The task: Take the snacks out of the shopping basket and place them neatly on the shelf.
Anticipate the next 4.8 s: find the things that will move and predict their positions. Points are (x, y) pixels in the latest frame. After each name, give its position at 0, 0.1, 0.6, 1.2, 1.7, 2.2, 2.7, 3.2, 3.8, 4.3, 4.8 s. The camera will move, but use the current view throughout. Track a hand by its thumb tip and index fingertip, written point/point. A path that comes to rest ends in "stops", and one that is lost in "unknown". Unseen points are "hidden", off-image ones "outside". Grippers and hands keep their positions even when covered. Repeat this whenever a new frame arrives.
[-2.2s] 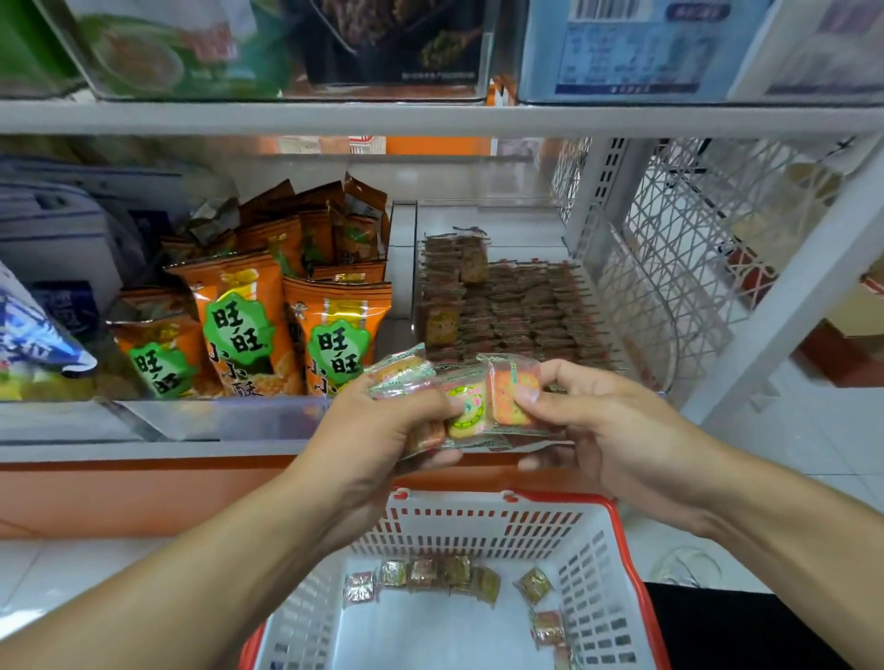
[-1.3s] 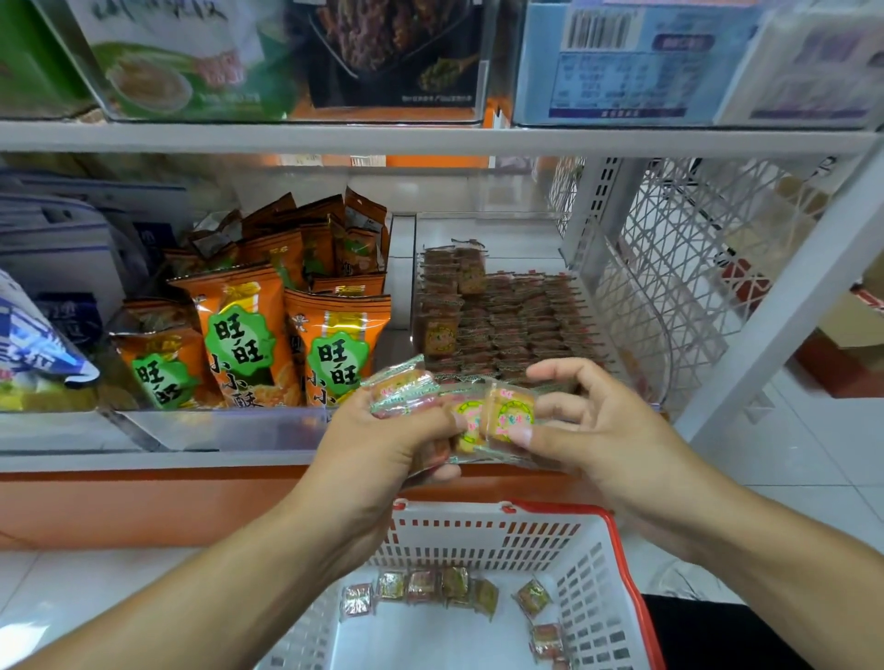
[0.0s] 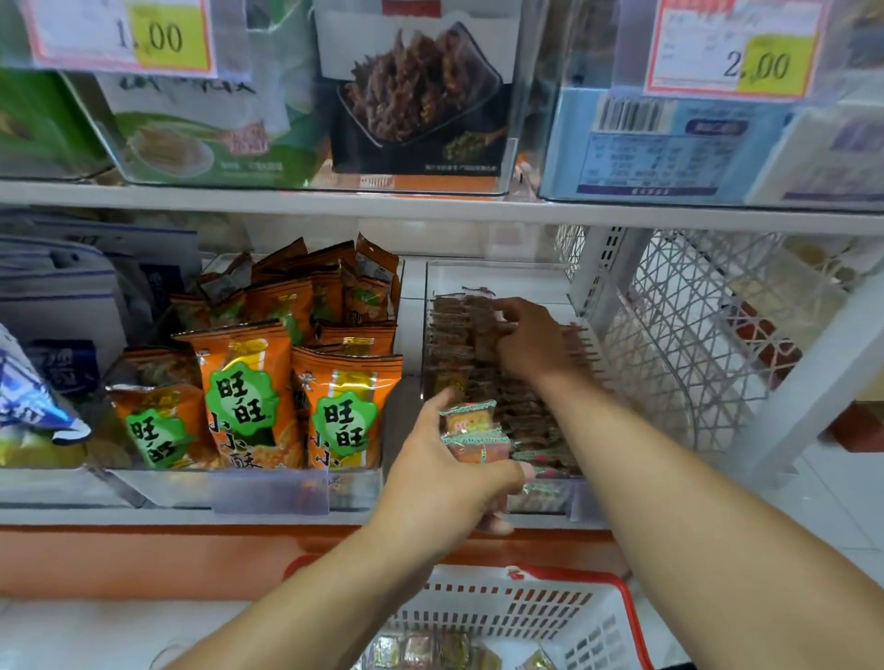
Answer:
small bunch of wrapped snack squares: (474, 432) (475, 433) (475, 448) (488, 434) (489, 449) (490, 454) (485, 440) (493, 456) (512, 353) (486, 365) (486, 365)
left hand: (536, 474)/(457, 372) (537, 473)/(459, 374) (488, 388)/(494, 413) (469, 437)/(495, 414) (494, 426)/(508, 422) (511, 466)/(503, 433) (493, 455)/(481, 417) (473, 438)/(507, 436) (516, 430)/(469, 373) (511, 420)/(495, 398) (500, 426)/(495, 398)
right hand: (505, 345)/(494, 305) (496, 346)/(488, 308) (479, 303)/(486, 304) (538, 447)/(519, 408) (524, 482)/(501, 431) (558, 457)/(527, 434) (531, 458)/(514, 419) (503, 472)/(478, 455) (504, 379)/(514, 339) (473, 364)/(469, 330) (482, 372)/(479, 317)

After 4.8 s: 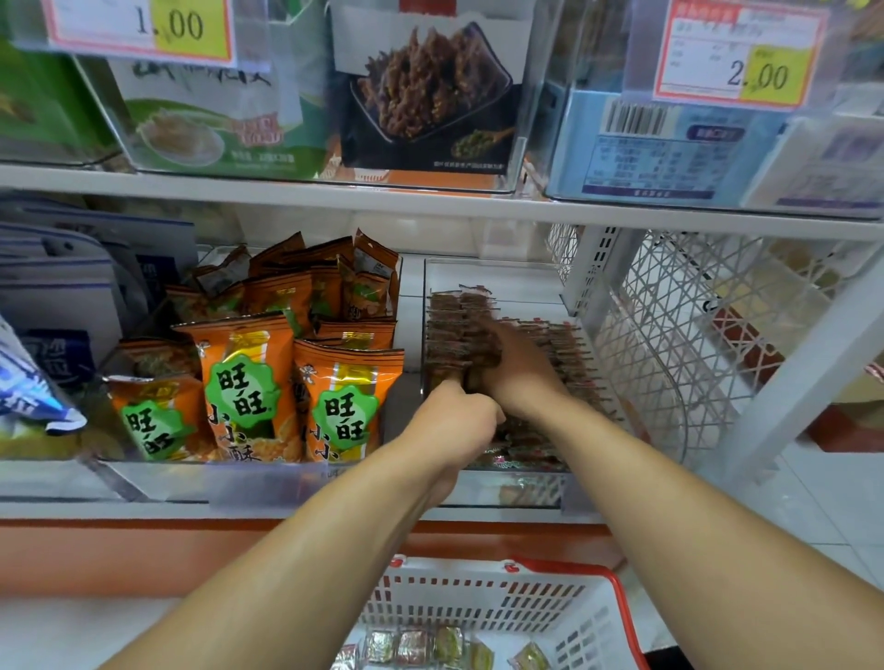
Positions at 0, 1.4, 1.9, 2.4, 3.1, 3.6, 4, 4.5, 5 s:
stack of wrapped snack squares: (413, 646) (413, 646) (431, 649) outside (488, 551) (501, 487) (506, 493) (509, 507) (498, 511)
left hand: (498, 421)/(492, 394) outside/(374, 648) outside/(399, 658) outside (479, 506)/(516, 532) (480, 449)/(514, 476) (495, 457)/(529, 469) (512, 477)/(524, 477) (489, 498)/(479, 454)
right hand: (479, 369)/(476, 314) outside/(525, 644) outside/(463, 651) outside (493, 534)/(502, 464) (557, 494)/(531, 403) (553, 490)/(551, 495) (527, 496)/(499, 452) (530, 549)/(499, 494)

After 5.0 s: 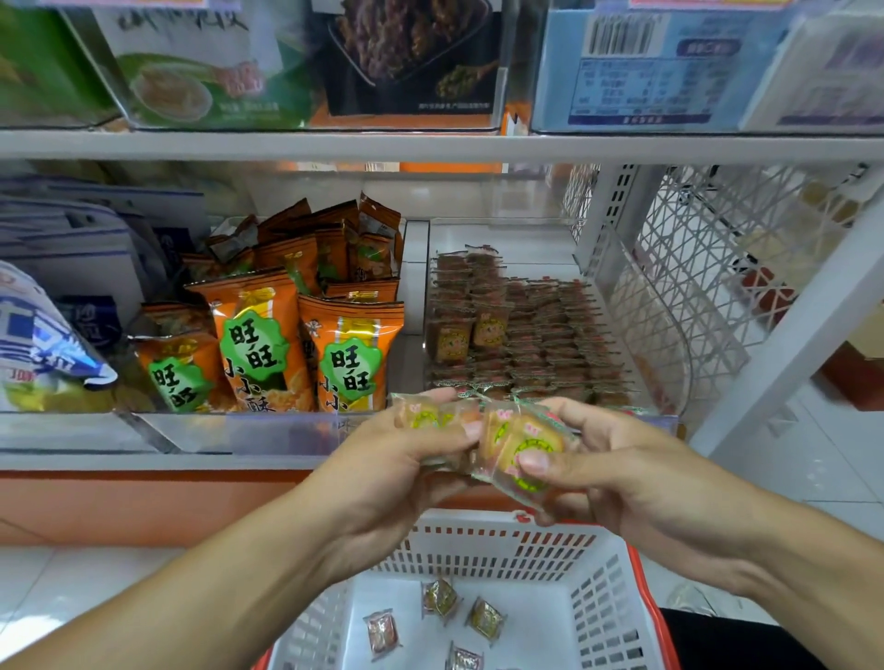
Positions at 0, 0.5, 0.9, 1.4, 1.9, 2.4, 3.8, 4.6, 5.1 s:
stack of wrapped snack squares: (483, 438) (478, 443) (472, 432) (477, 434) (492, 561) (506, 580) (526, 466) (518, 275) (513, 269)
left hand: (484, 437)/(479, 401) (455, 390)/(486, 415) (441, 407)/(452, 385) (448, 401)/(477, 397) (533, 462)/(551, 525) (536, 450)/(570, 517) (518, 348)/(563, 417) (520, 392)/(495, 342) (527, 392)/(490, 341)
right hand: (519, 478)/(495, 434) (516, 469)/(492, 442) (511, 459)/(488, 438) (487, 460)/(492, 420) (496, 608)/(464, 482) (503, 632)/(454, 493) (500, 517)/(491, 402) (515, 282)/(518, 251) (517, 273)/(507, 242)

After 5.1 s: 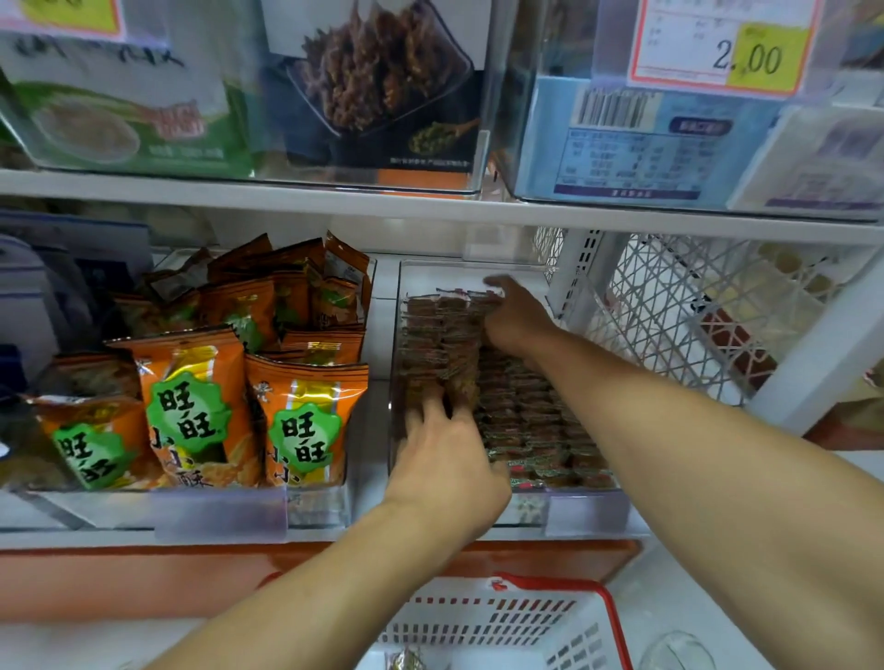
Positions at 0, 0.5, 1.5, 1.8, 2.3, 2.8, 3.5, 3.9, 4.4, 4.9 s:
stack of wrapped snack squares: (488, 315) (490, 319) (494, 337) stops
handful of wrapped snack squares: outside outside outside outside outside (411, 645) (425, 610) (431, 660) outside (499, 477)
handful of orange wrapped snack squares: outside outside outside outside outside outside (411, 664) outside (447, 645) (414, 481)
left hand: (502, 456)/(463, 395) (505, 455)/(460, 400) (496, 454)/(473, 422) (493, 541)/(461, 551) outside outside (432, 662)/(391, 651) outside (479, 630)/(492, 640) (479, 499)/(473, 458)
right hand: (492, 319)/(481, 286) (495, 336)/(481, 307) (478, 370)/(485, 336) (510, 399)/(523, 406) outside outside outside outside outside/(508, 649) (515, 527)/(491, 465)

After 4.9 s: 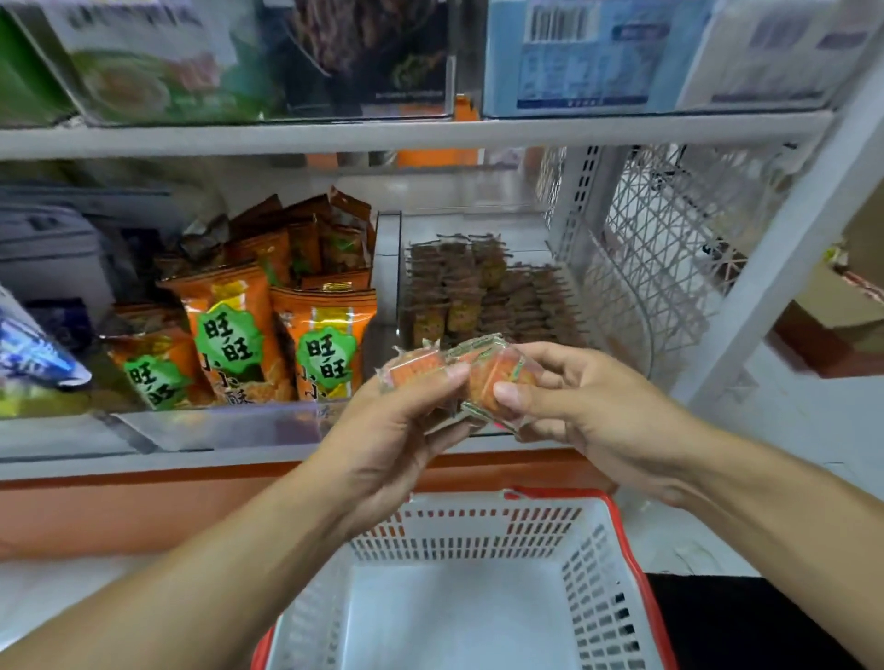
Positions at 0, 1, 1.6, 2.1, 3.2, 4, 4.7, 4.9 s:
handful of wrapped snack squares: (495, 380) (478, 375) (496, 384) (476, 375) (500, 394) (465, 394) (498, 370) (495, 364)
handful of orange wrapped snack squares: (416, 369) (396, 358) (400, 356) (389, 356) (386, 349) (378, 355) (396, 387) (389, 369)
left hand: (470, 378)/(469, 360) (446, 364)/(445, 349) (464, 367)/(438, 342) (444, 363)/(464, 355) (434, 353)/(434, 346) (426, 364)/(411, 347) (452, 401)/(418, 373) (443, 383)/(413, 357)
right hand: (500, 398)/(483, 362) (508, 376)/(495, 331) (501, 414)/(484, 359) (539, 390)/(485, 363) (509, 406)/(482, 344) (473, 400)/(443, 384) (502, 365)/(469, 345) (503, 354)/(476, 336)

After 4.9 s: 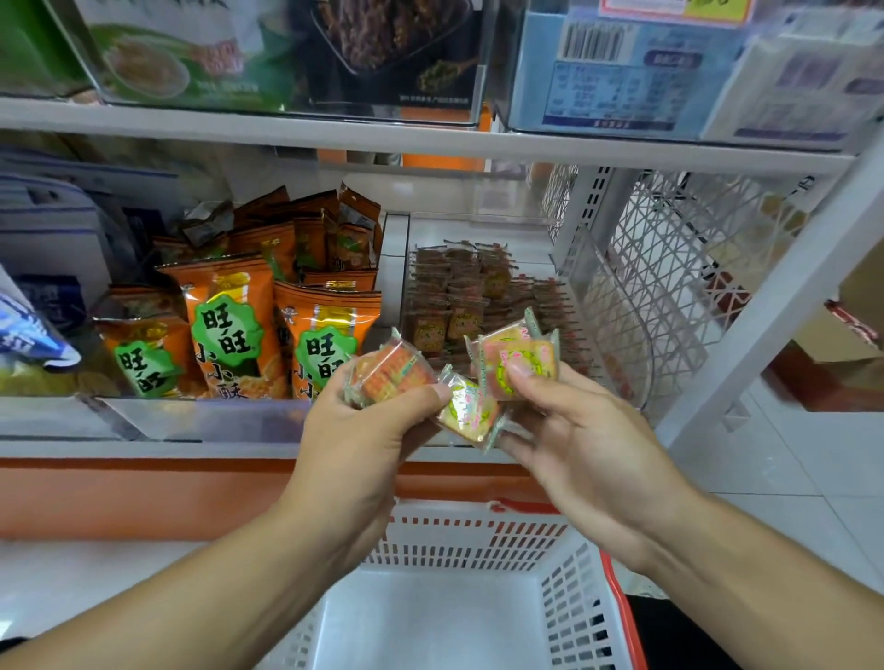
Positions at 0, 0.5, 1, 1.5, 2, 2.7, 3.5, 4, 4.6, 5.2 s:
handful of wrapped snack squares: (500, 378) (495, 424) (497, 407) (515, 299) (495, 291) stops
handful of orange wrapped snack squares: (391, 374) (415, 369) (418, 357) (461, 331) (465, 345) (462, 362) (475, 389) (448, 367) (450, 360) (465, 373)
left hand: (445, 393)/(415, 364) (476, 401)/(437, 356) (476, 386)/(443, 344) (511, 358)/(467, 317) (513, 371)/(472, 335) (510, 414)/(482, 355) (465, 359)/(475, 360) (445, 353)/(440, 347) (438, 350)/(433, 336) (440, 340)/(457, 358)
right hand: (509, 369)/(482, 348) (515, 445)/(482, 394) (497, 428)/(465, 394) (510, 315)/(502, 308) (493, 299)/(496, 244) (461, 383)/(456, 347) (491, 395)/(469, 388) (531, 357)/(535, 319) (491, 391)/(495, 334) (501, 379)/(498, 359)

